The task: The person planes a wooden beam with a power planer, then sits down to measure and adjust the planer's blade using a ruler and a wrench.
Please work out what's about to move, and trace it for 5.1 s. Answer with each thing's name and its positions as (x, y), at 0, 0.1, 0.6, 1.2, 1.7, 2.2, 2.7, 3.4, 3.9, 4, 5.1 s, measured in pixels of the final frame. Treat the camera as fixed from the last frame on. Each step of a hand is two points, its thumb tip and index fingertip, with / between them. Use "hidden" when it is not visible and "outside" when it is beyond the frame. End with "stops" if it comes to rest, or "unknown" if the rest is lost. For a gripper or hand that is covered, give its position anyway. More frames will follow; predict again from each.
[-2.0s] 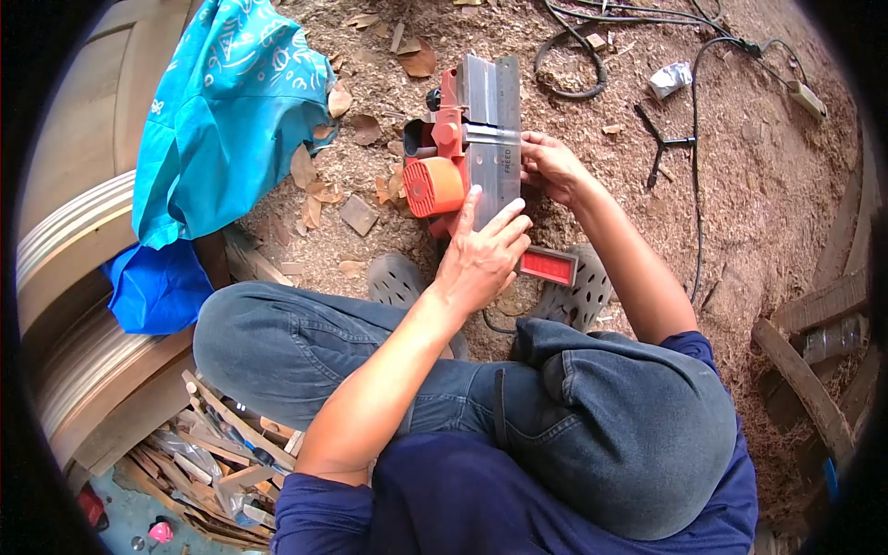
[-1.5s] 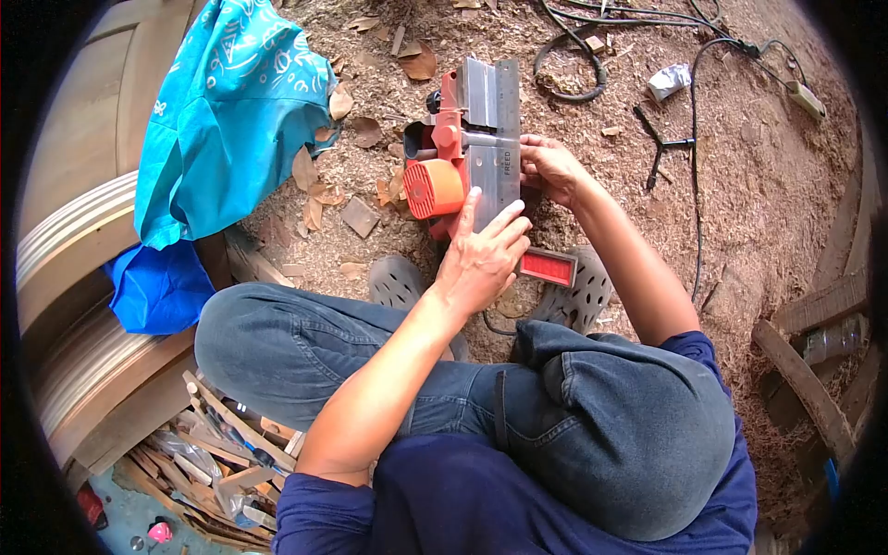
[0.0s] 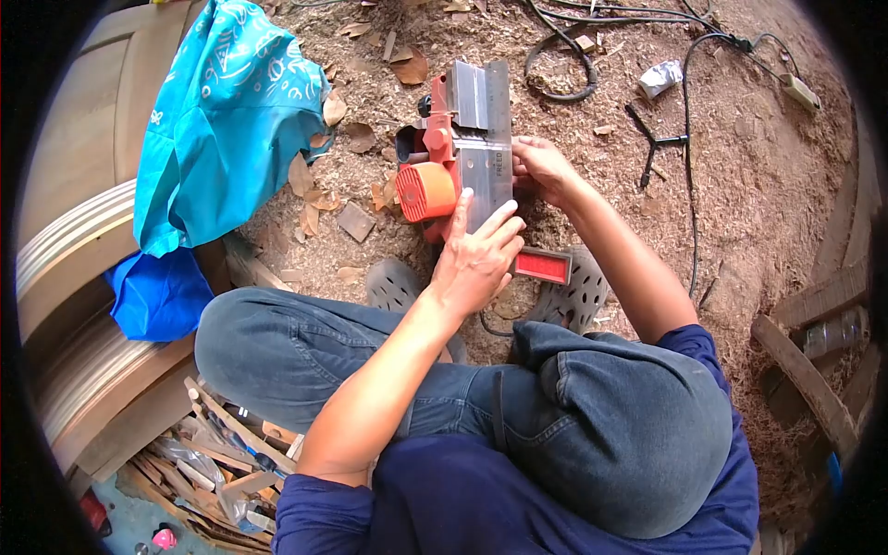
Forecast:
red-orange electric planer: (454, 154) (452, 155) (452, 155) (452, 154) (452, 154) (446, 156) (447, 156) (452, 164) (492, 158) (497, 157) (580, 213)
steel try square with red handle: (499, 169) (500, 170) (500, 170) (501, 170) (500, 169) (495, 171) (497, 171) (568, 150) (578, 79) stops
right hand: (500, 142)/(496, 147) (499, 144)/(495, 147) (501, 140)/(497, 151) (501, 145)/(497, 148) (505, 138)/(500, 154) (503, 190)/(510, 203) (504, 190)/(509, 201) (576, 156)/(586, 152) (512, 212)/(529, 170) (517, 210)/(535, 169) (647, 88)/(603, 141)

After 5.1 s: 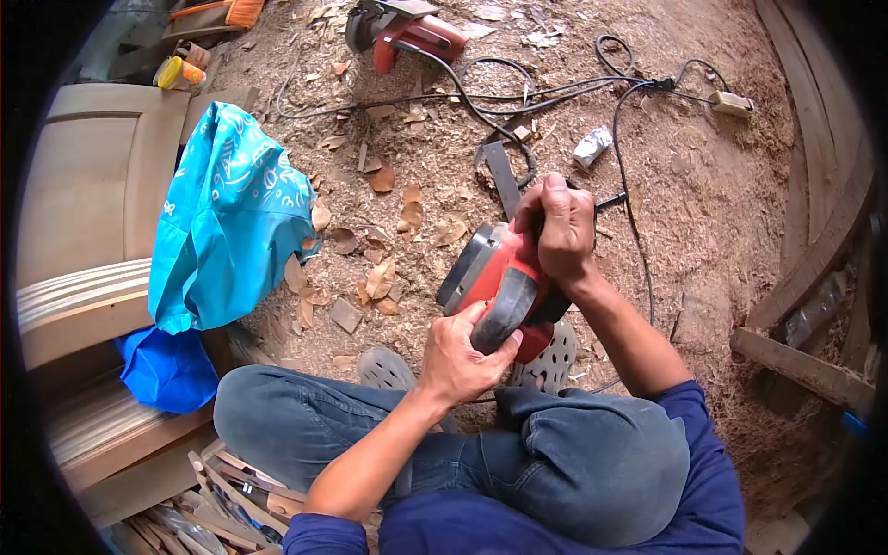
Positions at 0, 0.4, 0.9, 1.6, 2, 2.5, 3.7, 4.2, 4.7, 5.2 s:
red-orange electric planer: (505, 284) (500, 286) (501, 291) (468, 261) (452, 253) (443, 243) (432, 244) stops
steel try square with red handle: (502, 178) (502, 178) (502, 178) (502, 178) (502, 178) (502, 178) (501, 216) (480, 215) (487, 236) (468, 239)
left hand: (518, 333)/(507, 316) (512, 330)/(505, 307) (508, 330)/(499, 320) (422, 291)/(421, 301) (418, 277)/(426, 277) (432, 263)/(390, 252) (538, 319)/(540, 261) (520, 318)/(530, 268) (520, 320)/(528, 288) (517, 323)/(521, 290)
right hand: (545, 174)/(523, 224) (517, 187)/(531, 239) (505, 199)/(533, 245) (534, 255)/(502, 249) (476, 318)/(470, 268) (460, 317)/(476, 258) (549, 314)/(540, 290) (532, 322)/(518, 296) (501, 220)/(501, 222) (474, 218)/(476, 236)

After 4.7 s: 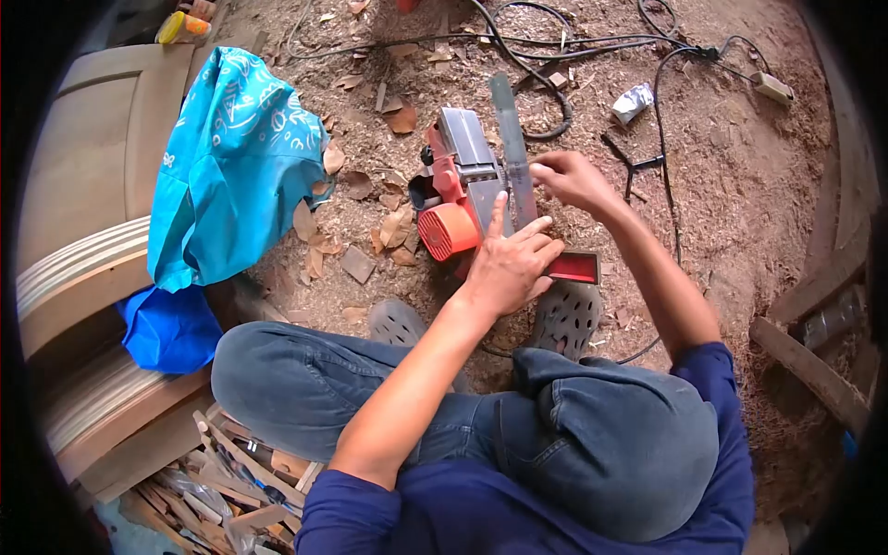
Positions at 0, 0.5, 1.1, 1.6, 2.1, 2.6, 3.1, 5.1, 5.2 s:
steel try square with red handle: (520, 185) (501, 186) (495, 192) (494, 193) (494, 191) (493, 191) hidden hidden hidden
right hand: (534, 169)/(532, 172) (502, 165)/(503, 185) (506, 171)/(499, 178) (507, 173)/(502, 181) stops

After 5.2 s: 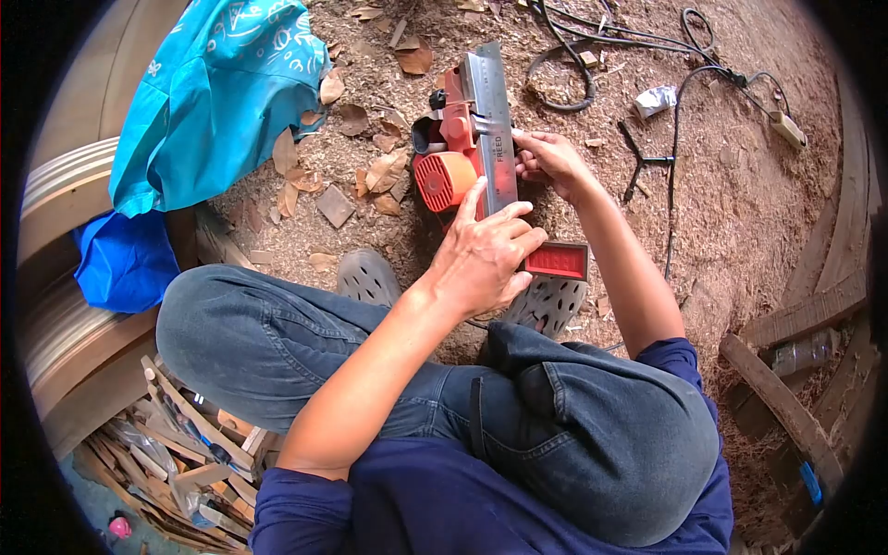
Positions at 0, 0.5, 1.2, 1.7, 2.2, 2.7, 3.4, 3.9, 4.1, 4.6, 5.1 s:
steel try square with red handle: hidden (498, 152) (498, 151) (497, 151) (498, 153) (498, 152) (498, 151) (499, 152) (499, 152) (516, 156) (516, 156)

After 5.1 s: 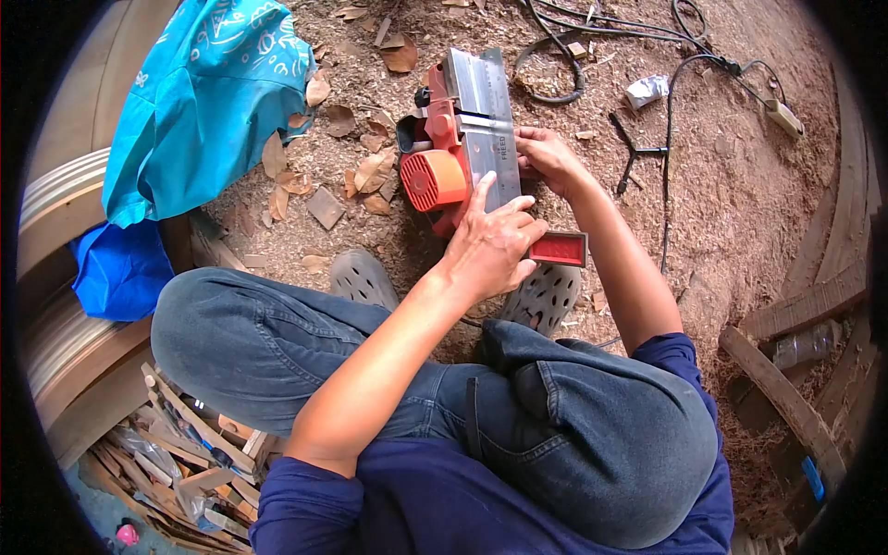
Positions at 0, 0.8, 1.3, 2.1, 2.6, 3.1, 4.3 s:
red-orange electric planer: (457, 139) (457, 132) (457, 132) (468, 155) stops
steel try square with red handle: (502, 151) (504, 150) (578, 141) (594, 132) stops
left hand: (530, 263)/(543, 226) (530, 265)/(544, 227) (539, 195)/(542, 141) (458, 108)/(451, 101) stops
right hand: (505, 133)/(503, 144) (517, 123)/(510, 139) (585, 148)/(587, 146) (505, 128)/(507, 122) (488, 121)/(502, 125) (486, 119)/(500, 126) (480, 119)/(502, 126)

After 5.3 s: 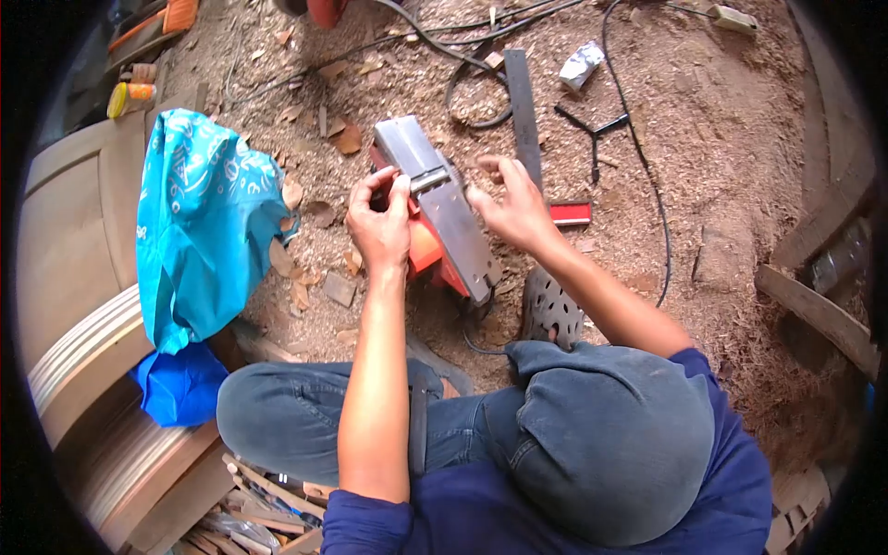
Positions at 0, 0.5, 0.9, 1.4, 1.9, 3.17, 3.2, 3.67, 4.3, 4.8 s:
red-orange electric planer: (430, 212) (434, 210) (420, 214) (420, 214) (420, 214) (420, 214) (420, 214) (420, 214) (422, 214) (476, 150)
steel try square with red handle: (526, 132) (526, 132) (440, 125) (79, 354) (291, 318) stops
black Y-shaped socket wrench: (594, 135) (594, 135) (594, 135) (580, 116) (307, 250) (328, 308) stops
small crumpled white packet: (581, 64) (581, 64) (581, 64) (581, 64) (581, 64) (464, 43) (415, 69) (303, 291) stops
left hand: (403, 178)/(395, 172) (408, 184)/(389, 173) (473, 191)/(479, 178) (118, 399)/(134, 384) (294, 342)/(311, 357) (254, 504)/(236, 476) (261, 508)/(236, 479) (293, 484)/(247, 477) outside outside
right hand: (476, 194)/(486, 166) (577, 227)/(564, 200) (554, 220)/(545, 187) (594, 129)/(595, 117) (338, 257)/(337, 249) (488, 45)/(451, 18) (448, 80)/(406, 62) (353, 342)/(355, 331) (417, 262)/(396, 228) (451, 247)/(442, 151)

